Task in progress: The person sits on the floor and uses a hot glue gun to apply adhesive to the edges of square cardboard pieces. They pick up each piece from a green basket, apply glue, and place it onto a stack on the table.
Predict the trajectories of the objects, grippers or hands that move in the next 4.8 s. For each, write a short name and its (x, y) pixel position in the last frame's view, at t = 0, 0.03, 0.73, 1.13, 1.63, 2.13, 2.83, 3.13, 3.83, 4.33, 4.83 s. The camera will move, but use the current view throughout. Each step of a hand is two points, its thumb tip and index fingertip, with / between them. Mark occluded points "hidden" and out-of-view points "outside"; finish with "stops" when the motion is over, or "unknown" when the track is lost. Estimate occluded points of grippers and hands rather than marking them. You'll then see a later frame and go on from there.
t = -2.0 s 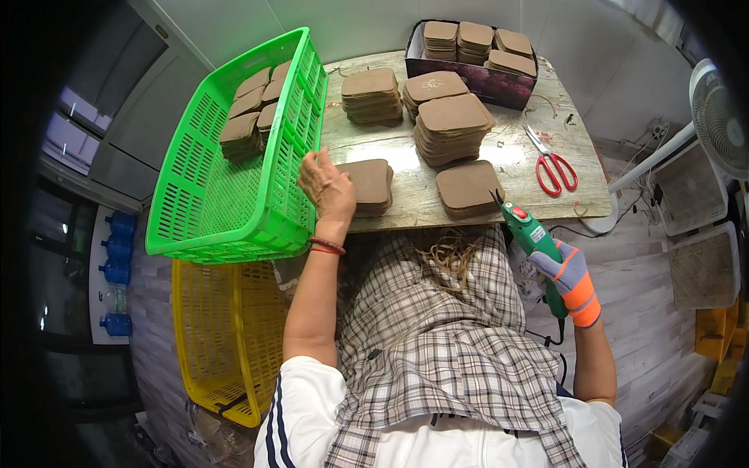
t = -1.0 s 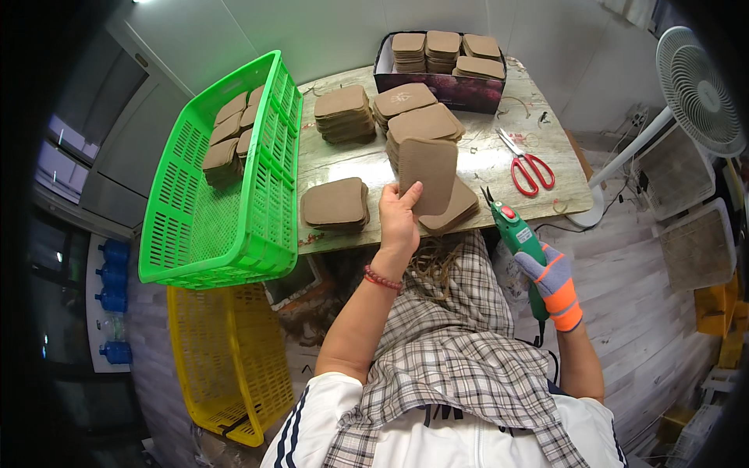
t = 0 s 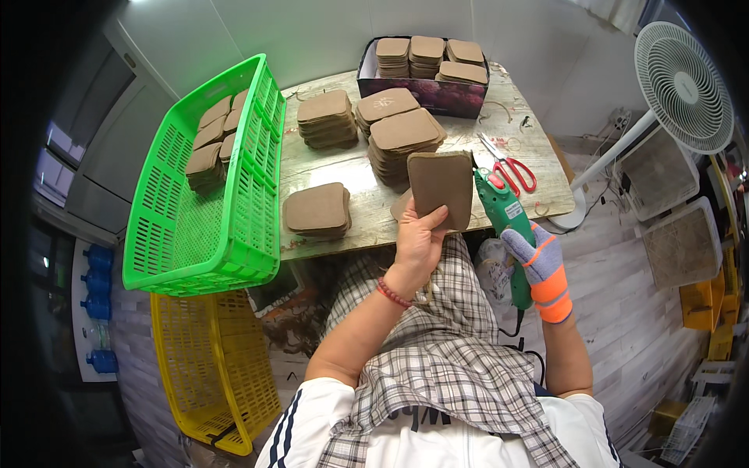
green electric cutter: (509, 219) (510, 219) (503, 253) (498, 254) (482, 265) (468, 254) (498, 260) (501, 255) (496, 238) (498, 226) (515, 230)
brown rounded rectangular piece: (441, 190) (442, 191) (429, 232) (409, 236) (398, 241) (413, 262) (313, 207) stops
brown rounded rectangular piece: (425, 203) (425, 203) (425, 203) (425, 203) (425, 203) (425, 203) (425, 203) (426, 203) (403, 152) (424, 171) (434, 195)
left hand: (444, 205)/(436, 186) (444, 207)/(437, 187) (414, 241)/(424, 217) (395, 234)/(394, 216) (394, 225)/(392, 214) (419, 247)/(422, 223) (300, 195)/(292, 180) (417, 215)/(404, 193) (409, 168)/(398, 151) (432, 186)/(424, 168) (426, 209)/(425, 188)
right hand: (503, 234)/(506, 237) (505, 235)/(507, 238) (497, 272)/(502, 266) (495, 271)/(498, 271) (483, 284)/(487, 281) (467, 273)/(472, 266) (495, 279)/(500, 271) (497, 269)/(503, 268) (490, 256)/(493, 250) (492, 243)/(495, 242) (514, 249)/(515, 250)

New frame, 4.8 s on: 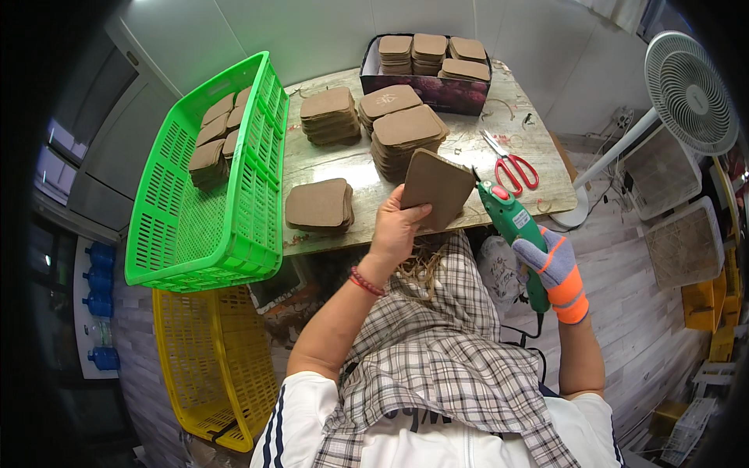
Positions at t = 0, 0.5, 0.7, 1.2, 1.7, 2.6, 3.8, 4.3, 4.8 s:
green electric cutter: (517, 226) (507, 247) (504, 246) (496, 257) (487, 261) (500, 244) (496, 226) (510, 213) (515, 245)
brown rounded rectangular piece: (437, 190) (434, 225) (429, 232) (400, 225) (414, 245) (314, 198) stops
brown rounded rectangular piece: (425, 196) (425, 196) (425, 196) (425, 196) (425, 196) (425, 196) (414, 144) (441, 181) (428, 205)
left hand: (429, 205)/(427, 184) (422, 234)/(430, 215) (417, 238)/(425, 219) (390, 214)/(384, 199) (414, 232)/(413, 219) (371, 195)/(362, 173) (418, 161)/(408, 146) (441, 196)/(434, 178) (414, 214)/(418, 193)
right hand: (516, 244)/(517, 245) (502, 267)/(507, 262) (500, 264)/(504, 258) (495, 273)/(500, 276) (486, 279)/(490, 276) (497, 260)/(499, 258) (489, 244)/(492, 241) (502, 228)/(506, 233) (513, 264)/(517, 259)

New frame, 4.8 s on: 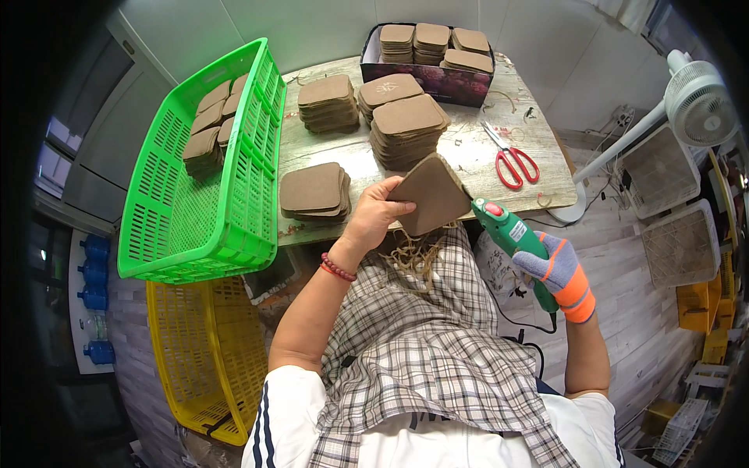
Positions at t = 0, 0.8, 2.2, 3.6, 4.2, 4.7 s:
green electric cutter: (517, 239) (497, 248) (506, 241) (501, 219) (521, 211) (518, 244)
brown rounded rectangular piece: (429, 195) (400, 216) (310, 187) stops
brown rounded rectangular piece: hidden (418, 179) (419, 179) (422, 139) (451, 178) (439, 212)
left hand: (413, 205)/(418, 183) (391, 202)/(383, 186) (406, 186)/(399, 170) (427, 156)/(416, 141) (448, 196)/(444, 175) (424, 221)/(432, 200)
right hand: (515, 258)/(518, 253) (496, 266)/(498, 266) (501, 256)/(504, 254) (494, 236)/(498, 236) (516, 227)/(519, 230) (513, 263)/(518, 260)

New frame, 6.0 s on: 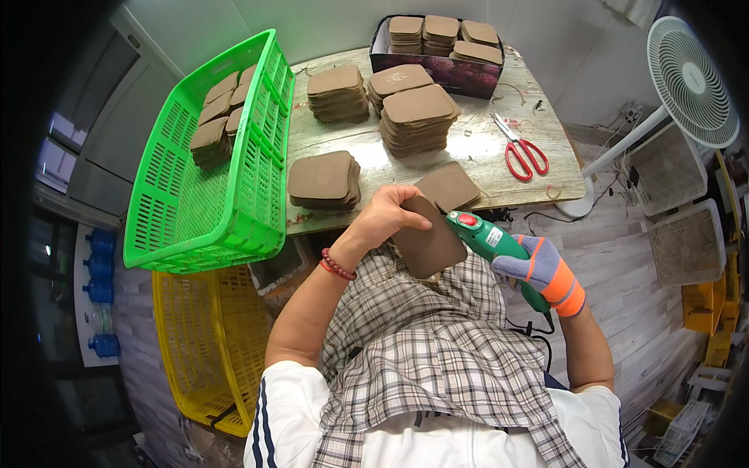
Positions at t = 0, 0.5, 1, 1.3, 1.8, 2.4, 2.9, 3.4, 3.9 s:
green electric cutter: (496, 245) (504, 228) (522, 237) (522, 231) (502, 209) (515, 198) (527, 223) (513, 224) (504, 242)
brown rounded rectangular piece: (427, 236) (316, 169) stops
brown rounded rectangular piece: (447, 187) (447, 187) (452, 188) (452, 173) (417, 123) (448, 160) (440, 175) (437, 211) (403, 209)
left hand: (428, 225)/(430, 209) (304, 161)/(298, 146) (437, 201)/(423, 176) (436, 184)/(425, 178) (420, 143)/(411, 131) (451, 179)/(445, 163) (422, 191)/(427, 165) (421, 217)/(432, 199) (395, 196)/(391, 182)
right hand: (494, 264)/(498, 260) (502, 244)/(503, 244) (518, 250)/(521, 250) (516, 243)/(518, 245) (496, 225)/(501, 223) (508, 213)/(511, 216) (524, 242)/(527, 239) (511, 244)/(514, 242) (505, 259)/(509, 260)

